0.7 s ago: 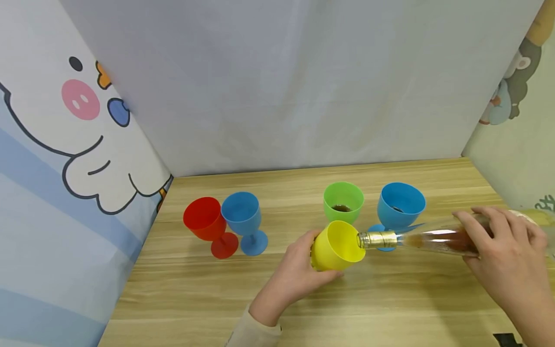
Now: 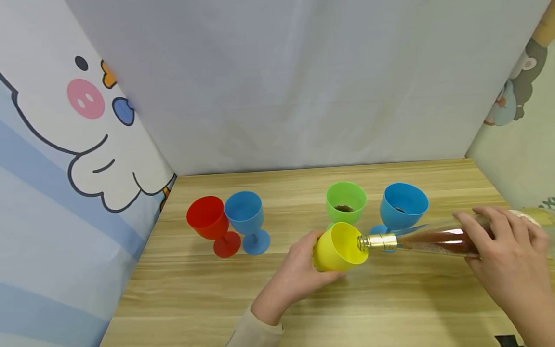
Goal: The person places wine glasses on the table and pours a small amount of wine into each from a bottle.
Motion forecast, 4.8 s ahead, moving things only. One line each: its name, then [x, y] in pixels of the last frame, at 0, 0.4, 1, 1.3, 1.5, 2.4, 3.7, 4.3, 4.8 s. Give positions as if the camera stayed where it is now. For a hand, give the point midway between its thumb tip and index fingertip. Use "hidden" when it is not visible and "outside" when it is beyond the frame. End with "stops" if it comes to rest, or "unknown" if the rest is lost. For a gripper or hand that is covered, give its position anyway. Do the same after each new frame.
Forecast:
yellow plastic goblet: [339, 249] [339, 249] [340, 249] [340, 249] [339, 249] [338, 247] [309, 228] [303, 219] [302, 213]
left hand: [331, 248] [331, 249] [331, 249] [331, 249] [330, 248] [330, 248] [305, 224] [298, 213] [296, 207]

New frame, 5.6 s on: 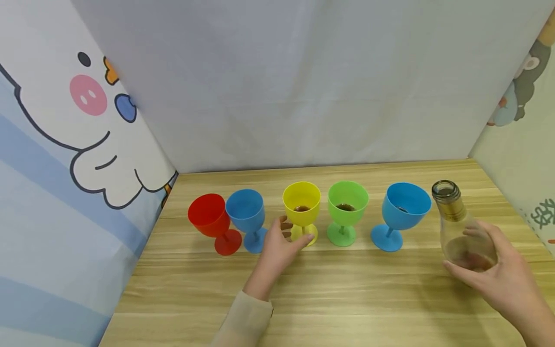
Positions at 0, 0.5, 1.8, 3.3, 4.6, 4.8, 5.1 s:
blue plastic goblet: [248, 220] [248, 220] [248, 220] [255, 217] [292, 239] [304, 242] [315, 244]
clear glass wine bottle: [465, 235] [466, 235] [465, 234] [465, 237] [459, 235] [452, 237] [450, 239]
left hand: [294, 219] [285, 229] [253, 230] [255, 213] [289, 233] [299, 237] [309, 243]

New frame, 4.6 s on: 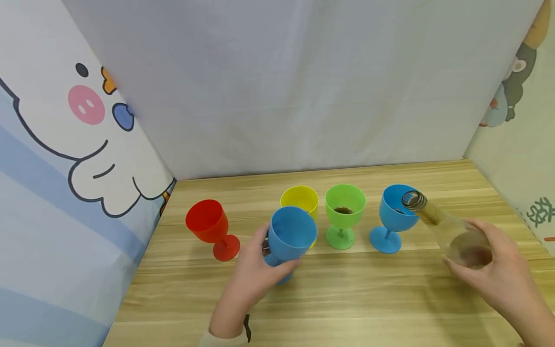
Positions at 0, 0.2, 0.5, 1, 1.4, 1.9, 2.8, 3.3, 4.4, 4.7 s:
blue plastic goblet: [290, 243] [301, 245] [312, 247] [324, 253] [327, 253] stops
clear glass wine bottle: [456, 235] [450, 237] [448, 239] [450, 245] [453, 244] [454, 240] [454, 236] stops
left hand: [287, 236] [297, 241] [307, 246] [317, 250] [321, 252] stops
right hand: [440, 238] [439, 238] [439, 239] [434, 243] [437, 242] [440, 239] [434, 231] [443, 232] [443, 228] [443, 227]

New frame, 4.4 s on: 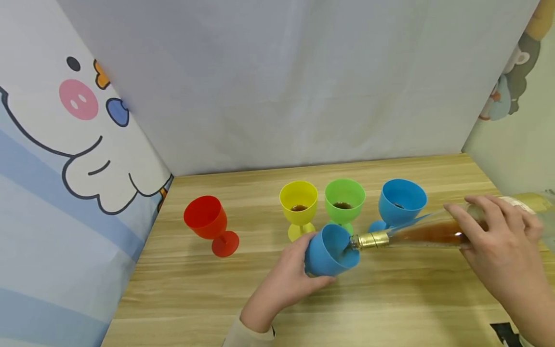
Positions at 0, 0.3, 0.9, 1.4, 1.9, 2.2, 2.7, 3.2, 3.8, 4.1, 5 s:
blue plastic goblet: [330, 252] [329, 252] [327, 251] [313, 246] [282, 240] [267, 234] [259, 225] [256, 217] stops
left hand: [323, 251] [322, 251] [321, 250] [310, 241] [281, 233] [268, 227] [259, 219] [255, 211] [256, 213] [255, 222] [236, 247]
right hand: [446, 222] [446, 222] [440, 231] [439, 233] [441, 233] [444, 232] [446, 230] stops

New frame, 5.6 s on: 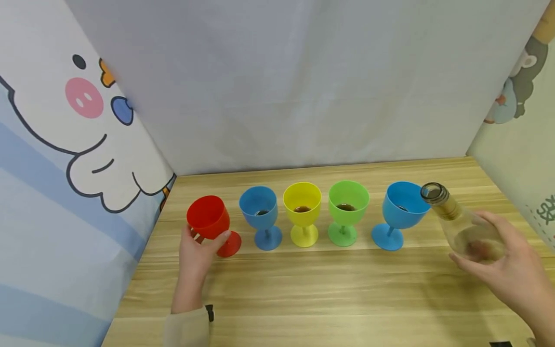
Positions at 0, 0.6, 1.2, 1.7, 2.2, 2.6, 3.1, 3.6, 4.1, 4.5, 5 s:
red plastic goblet: [212, 224] [212, 224] [217, 238] [245, 248] [278, 254] [298, 253] [312, 252] [320, 252] [324, 252] stops
clear glass wine bottle: [468, 230] [469, 230] [469, 230] [466, 231] [460, 234] [454, 237] [452, 241] [450, 243] [453, 235] [455, 231] [457, 230]
left hand: [214, 221] [214, 217] [223, 229] [250, 239] [281, 243] [298, 244] [310, 246] [316, 249] [319, 248] stops
right hand: [448, 232] [449, 232] [449, 231] [450, 232] [448, 235] [445, 237] [437, 239] [433, 241] [437, 235] [440, 230] [443, 225]

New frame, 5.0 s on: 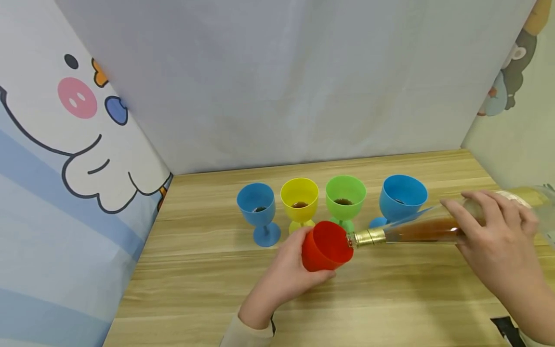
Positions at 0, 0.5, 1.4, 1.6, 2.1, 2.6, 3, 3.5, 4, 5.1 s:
red plastic goblet: [326, 248] [327, 248] [328, 249] [328, 249] [324, 249] [290, 249] [248, 245] [212, 238] [209, 226] [214, 221]
clear glass wine bottle: [453, 222] [454, 220] [454, 219] [453, 220] [449, 227] [449, 232] [462, 217] [470, 205] [470, 193] [465, 190]
left hand: [321, 245] [323, 246] [323, 246] [322, 246] [320, 245] [291, 238] [252, 235] [216, 228] [212, 218] [219, 214]
right hand: [439, 218] [443, 215] [444, 213] [443, 213] [434, 228] [437, 231] [447, 220] [441, 205] [438, 196] [436, 194]

